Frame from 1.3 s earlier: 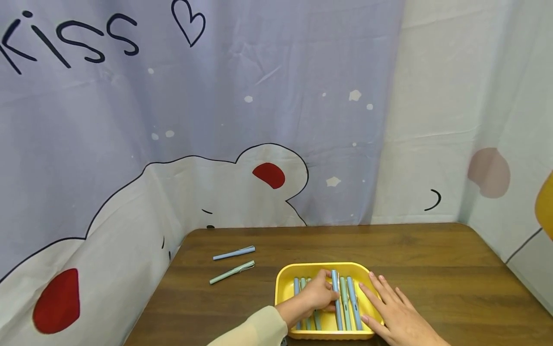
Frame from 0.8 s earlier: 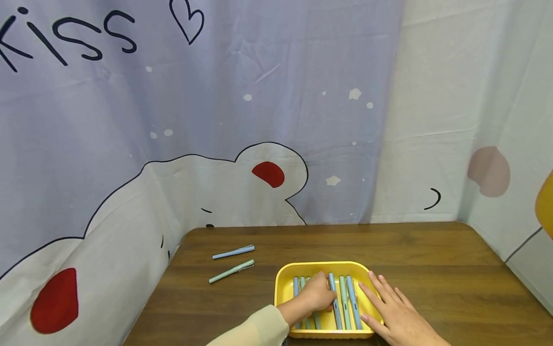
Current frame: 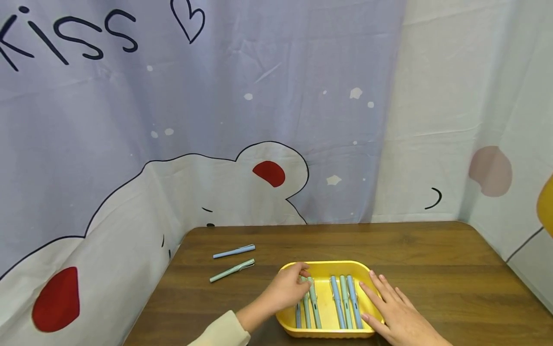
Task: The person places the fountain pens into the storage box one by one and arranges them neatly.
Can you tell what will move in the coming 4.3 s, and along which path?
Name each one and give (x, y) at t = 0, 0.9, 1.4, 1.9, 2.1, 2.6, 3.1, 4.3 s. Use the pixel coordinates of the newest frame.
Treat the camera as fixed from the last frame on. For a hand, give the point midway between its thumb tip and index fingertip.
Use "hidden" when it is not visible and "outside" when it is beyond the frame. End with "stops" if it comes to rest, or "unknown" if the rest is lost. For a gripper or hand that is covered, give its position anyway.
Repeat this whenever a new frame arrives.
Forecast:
green fountain pen: (232, 270) (232, 270) (232, 270) (232, 270) (232, 270) (237, 268) (238, 269) (247, 279)
left hand: (308, 273) (262, 256) (250, 255) (246, 258) (246, 260) (247, 262) (244, 264) (255, 258)

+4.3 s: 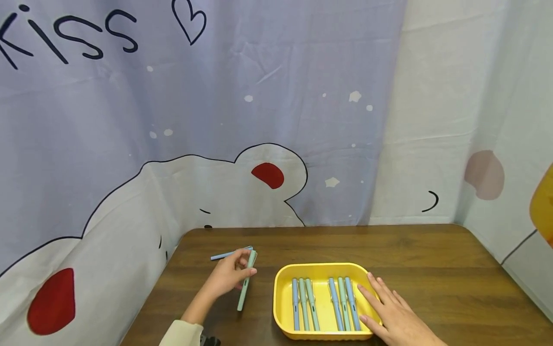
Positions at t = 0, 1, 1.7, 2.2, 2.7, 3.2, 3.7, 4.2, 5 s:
green fountain pen: (246, 281) (273, 280) (299, 275) (310, 280) (319, 285) (323, 292) (326, 297) (328, 300) (330, 302)
left hand: (253, 260) (274, 255) (298, 253) (308, 257) (316, 259) (321, 266) (323, 270) (325, 277) (322, 279)

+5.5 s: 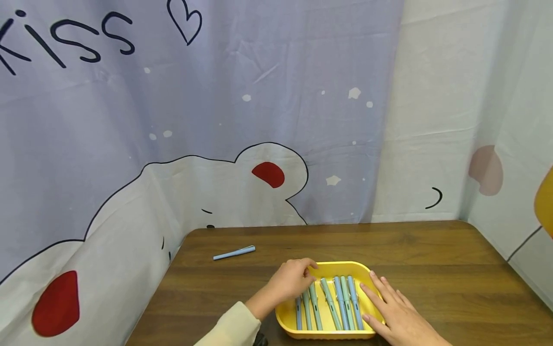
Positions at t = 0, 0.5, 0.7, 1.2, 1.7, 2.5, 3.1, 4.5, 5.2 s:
blue fountain pen: (234, 253) (234, 253) (234, 253) (234, 253) (234, 253) (235, 254) (240, 256) (261, 263) (294, 282)
left hand: (313, 272) (290, 259) (281, 256) (263, 249) (254, 248) (248, 249) (245, 252) (263, 242) (294, 265)

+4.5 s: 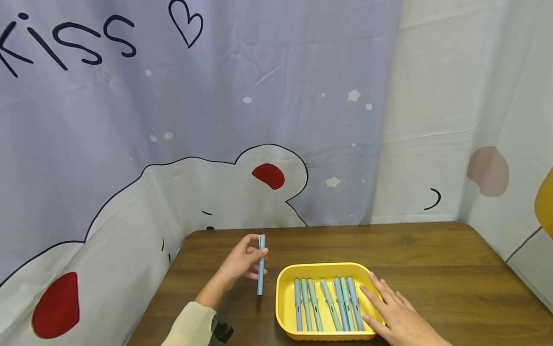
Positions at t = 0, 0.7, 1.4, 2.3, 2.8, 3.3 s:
blue fountain pen: (261, 264) (294, 282) (313, 290) (318, 301) (320, 306) (323, 304)
left hand: (263, 244) (294, 266) (314, 277) (320, 302) (322, 306) (325, 305)

